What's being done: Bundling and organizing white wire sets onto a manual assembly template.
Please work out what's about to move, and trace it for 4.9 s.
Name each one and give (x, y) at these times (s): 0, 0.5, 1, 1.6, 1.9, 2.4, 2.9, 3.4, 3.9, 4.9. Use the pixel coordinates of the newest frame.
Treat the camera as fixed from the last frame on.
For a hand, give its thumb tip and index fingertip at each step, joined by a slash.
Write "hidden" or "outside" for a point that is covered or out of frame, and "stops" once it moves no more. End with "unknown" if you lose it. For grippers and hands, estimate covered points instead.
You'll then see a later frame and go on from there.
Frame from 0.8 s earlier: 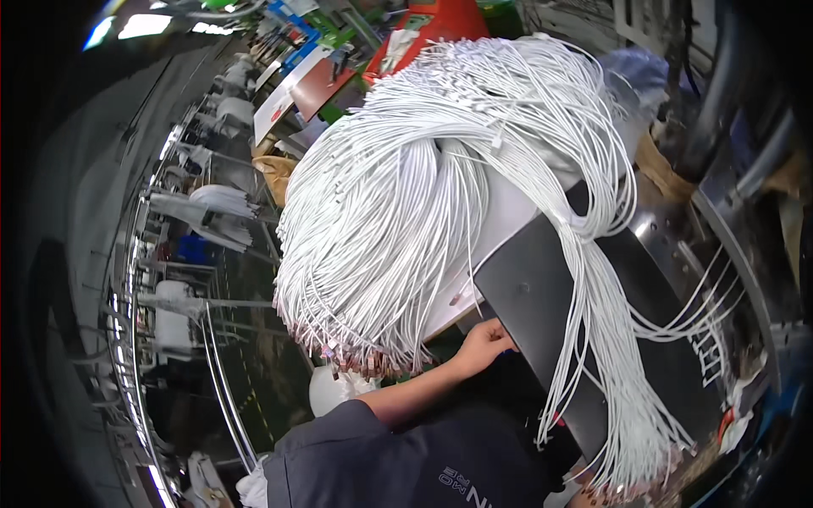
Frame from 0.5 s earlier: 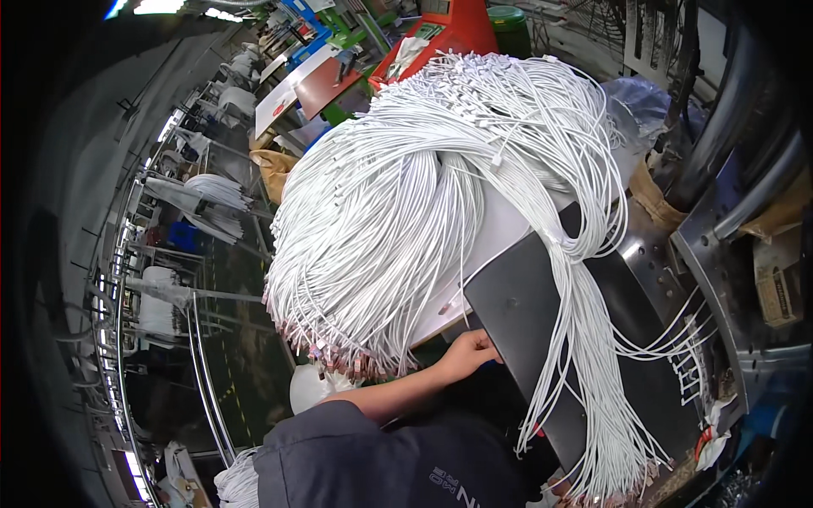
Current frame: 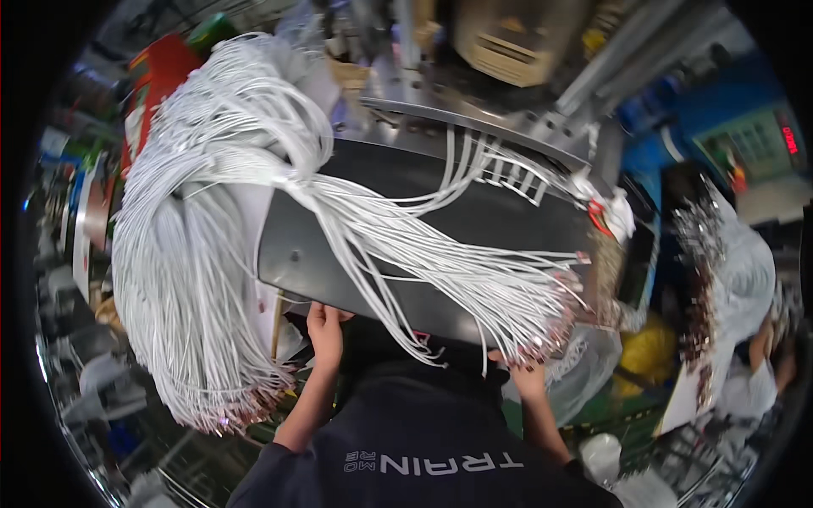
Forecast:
tied bundle of white cables: (400, 237) (400, 237) (440, 215) (463, 234) (425, 226) (439, 236) (436, 237) (436, 246) (439, 241) (427, 255)
white plastic molding runner: (512, 175) (512, 175) (614, 368) hidden hidden hidden hidden hidden hidden hidden
small set of white cables: hidden hidden hidden hidden hidden hidden hidden (430, 319) (456, 232) (437, 259)
metal template strip: hidden hidden (527, 163) (527, 163) (527, 163) (527, 163) (527, 163) (527, 163) (527, 163) (510, 182)
left hand: (338, 304)/(337, 303) (365, 258)/(350, 213) (481, 243)/(482, 211) (490, 252)/(493, 228) (370, 204)/(368, 187) (416, 198)/(410, 192) (472, 215)/(453, 206) (492, 290)/(488, 308) (497, 154)/(508, 163) (503, 223)/(495, 225)
right hand: (512, 358)/(513, 353) (541, 242)/(538, 220) (619, 369)/(609, 368) (515, 269)/(534, 213) (530, 262)/(529, 247) (544, 220)/(548, 186) (519, 246)/(517, 229) (520, 249)/(511, 224) (515, 241)/(519, 232) (528, 187)/(512, 179)

